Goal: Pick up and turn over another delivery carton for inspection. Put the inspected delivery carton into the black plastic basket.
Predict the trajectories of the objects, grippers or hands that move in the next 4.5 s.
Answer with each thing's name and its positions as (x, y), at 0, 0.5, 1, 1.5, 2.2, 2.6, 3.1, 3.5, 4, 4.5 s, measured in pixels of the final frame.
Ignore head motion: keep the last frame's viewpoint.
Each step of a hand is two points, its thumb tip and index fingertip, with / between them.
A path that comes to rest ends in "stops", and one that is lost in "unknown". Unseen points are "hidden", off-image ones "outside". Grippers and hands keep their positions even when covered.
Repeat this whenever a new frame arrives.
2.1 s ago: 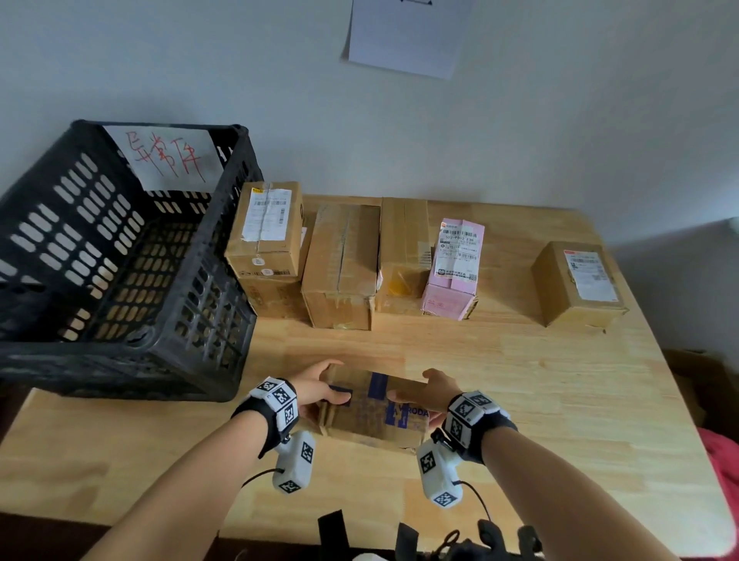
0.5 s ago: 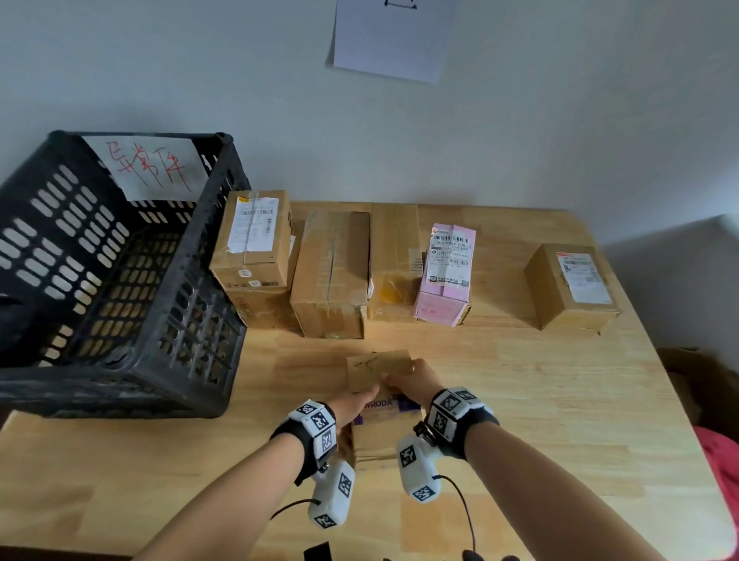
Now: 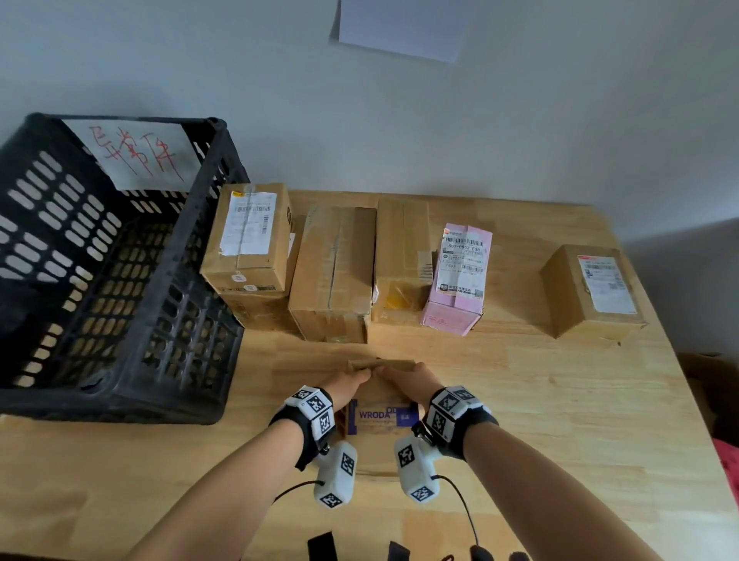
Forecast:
cardboard carton with purple tape: (382, 416) (382, 416) (399, 438) (394, 424) (367, 445) (275, 329) (147, 218) (39, 239) outside (26, 325)
left hand: (371, 368)/(357, 382) (364, 368)/(361, 391) (355, 382)/(363, 399) (338, 372)/(355, 379) (296, 393)/(310, 370) (192, 292)/(241, 275) (56, 211)/(111, 217) outside/(8, 209) outside outside/(5, 282)
right hand: (370, 372)/(395, 376) (370, 365)/(394, 374) (424, 379)/(413, 413) (417, 404)/(393, 405) (364, 424)/(360, 373) (305, 292)/(315, 274) (183, 196)/(242, 189) (69, 177)/(157, 174) outside/(60, 163) (31, 279)/(69, 286)

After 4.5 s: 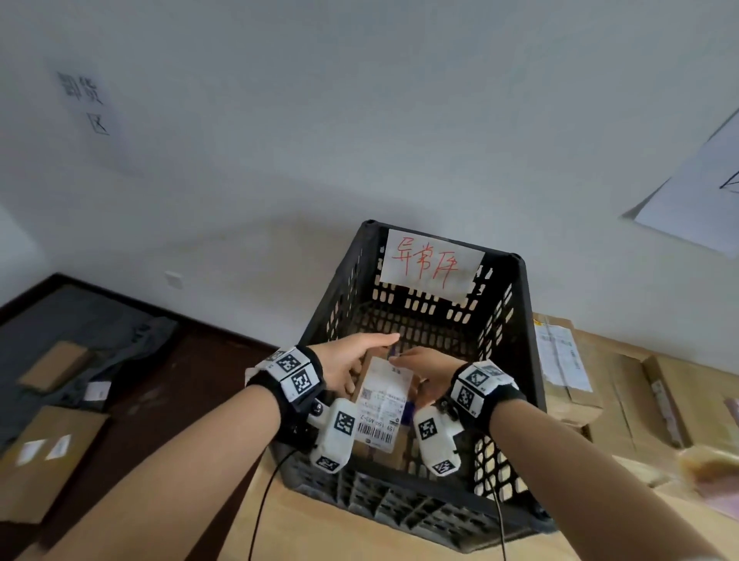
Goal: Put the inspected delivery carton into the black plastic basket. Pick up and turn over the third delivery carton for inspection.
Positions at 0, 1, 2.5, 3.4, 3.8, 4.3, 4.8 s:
cardboard carton with purple tape: (382, 407) (352, 407) stops
small brown carton with white label and logo: (565, 370) (565, 370) (565, 370) (589, 373) (733, 484) outside outside
left hand: (399, 337)/(393, 367) (368, 335)/(357, 356) (624, 374)/(589, 374) (605, 370)/(547, 369) outside/(676, 479) outside outside
right hand: (387, 363)/(394, 372) (366, 366)/(361, 379) (684, 393)/(657, 396) (636, 397)/(616, 396) outside outside outside

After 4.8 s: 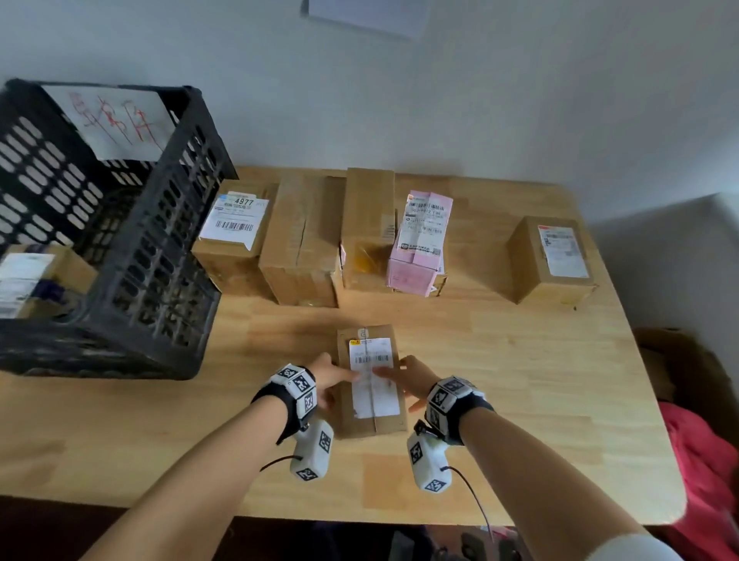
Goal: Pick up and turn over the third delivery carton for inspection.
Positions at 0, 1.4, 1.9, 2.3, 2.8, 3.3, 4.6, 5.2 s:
small brown carton with white label and logo: (371, 381) (355, 349) (359, 346) (360, 345) (356, 349) (344, 359) (358, 362) (351, 351)
left hand: (365, 381)/(339, 371) (333, 290)/(318, 304) (357, 333)/(343, 328) (357, 331)/(340, 324) (348, 323)/(336, 323) (313, 335)/(315, 339) (342, 359)/(306, 345) (335, 352)/(298, 341)
right hand: (371, 368)/(387, 376) (371, 303)/(382, 326) (357, 324)/(370, 333) (358, 320)/(369, 331) (366, 307)/(377, 330) (360, 332)/(353, 312) (370, 361)/(407, 359) (399, 328)/(403, 348)

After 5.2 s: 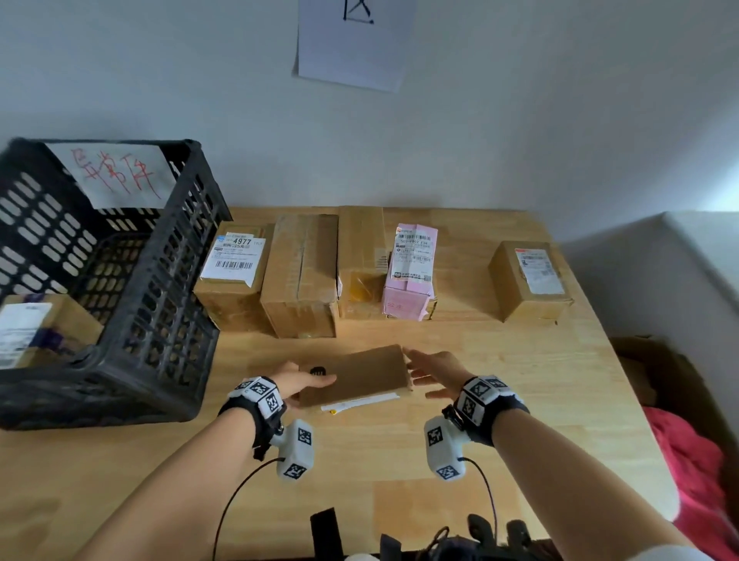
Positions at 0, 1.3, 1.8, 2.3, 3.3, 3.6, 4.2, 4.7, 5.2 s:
small brown carton with white label and logo: (356, 378) (366, 365) (366, 359) (344, 377) (336, 387) (336, 389) (353, 399) stops
left hand: (342, 379)/(303, 372) (362, 353)/(347, 352) (351, 355)/(346, 363) (304, 358)/(300, 363) (316, 382)/(292, 379) (316, 384)/(288, 379) (316, 405)/(303, 391) (323, 405)/(311, 402) (323, 407)/(310, 403)
right hand: (402, 351)/(406, 371) (373, 353)/(385, 357) (375, 334)/(387, 345) (366, 373)/(392, 364) (349, 382)/(384, 380) (348, 383)/(383, 380) (383, 387)/(401, 396) (380, 396)/(401, 391) (381, 397)/(402, 391)

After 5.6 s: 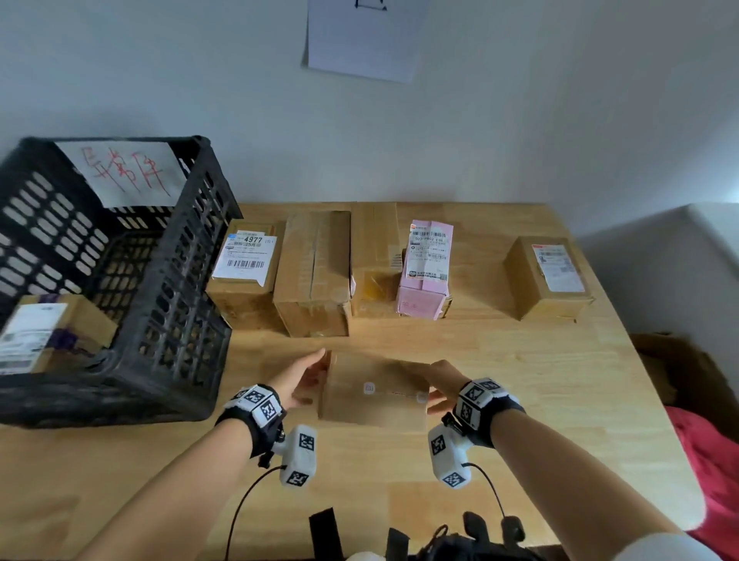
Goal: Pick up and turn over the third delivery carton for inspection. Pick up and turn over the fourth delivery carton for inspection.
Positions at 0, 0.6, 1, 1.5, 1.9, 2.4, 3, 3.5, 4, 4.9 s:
small brown carton with white label and logo: (374, 390) (397, 378) (407, 388) (487, 401) (560, 351) (592, 240) (573, 238) (566, 235) (568, 239) (560, 246)
left hand: (331, 351)/(320, 363) (372, 387)/(379, 368) (380, 390)/(369, 369) (473, 406)/(448, 376) (554, 359)/(535, 344) (603, 237)/(561, 226) (579, 242)/(553, 223) (571, 244)/(549, 227) (568, 231)/(533, 228) (311, 261)/(323, 257)
right hand: (402, 368)/(413, 383) (419, 357)/(410, 379) (425, 391)/(426, 405) (522, 413)/(516, 415) (592, 363)/(585, 365) (625, 241)/(620, 252) (597, 236)/(593, 247) (596, 228)/(585, 242) (608, 227)/(599, 235) (395, 248)/(378, 248)

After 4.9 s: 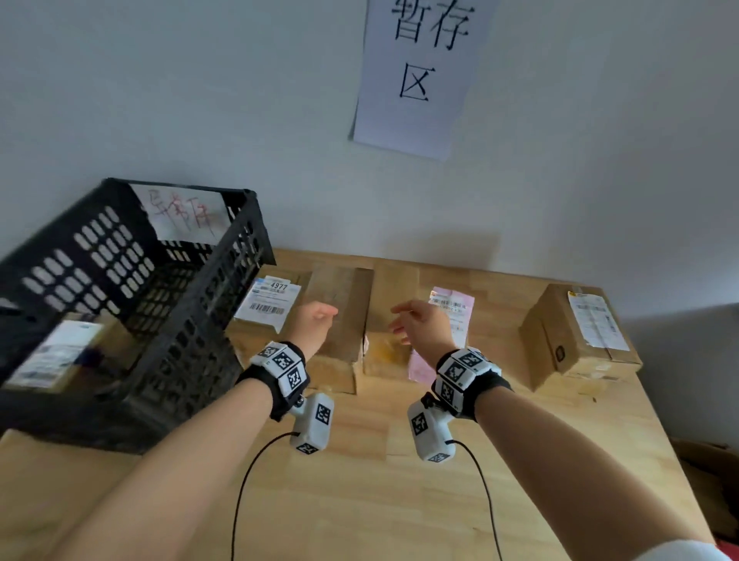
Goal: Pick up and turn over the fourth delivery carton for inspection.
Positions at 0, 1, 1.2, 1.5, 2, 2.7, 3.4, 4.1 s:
large plain carton with clear tape: (335, 326) (329, 365) (330, 395) (335, 462) (355, 457) (359, 453) (356, 467) (322, 450)
left hand: (326, 317)/(339, 314) (294, 368)/(281, 375) (310, 404)/(290, 416) (323, 473)/(292, 488) (353, 444)/(322, 414) (350, 446)/(341, 410) (335, 426)/(324, 429) (313, 437)/(275, 417)
right hand: (410, 316)/(392, 313) (356, 373)/(363, 390) (354, 409)/(372, 428) (360, 476)/(390, 512) (375, 440)/(383, 437) (364, 447)/(388, 422) (374, 408)/(383, 432) (343, 395)/(352, 419)

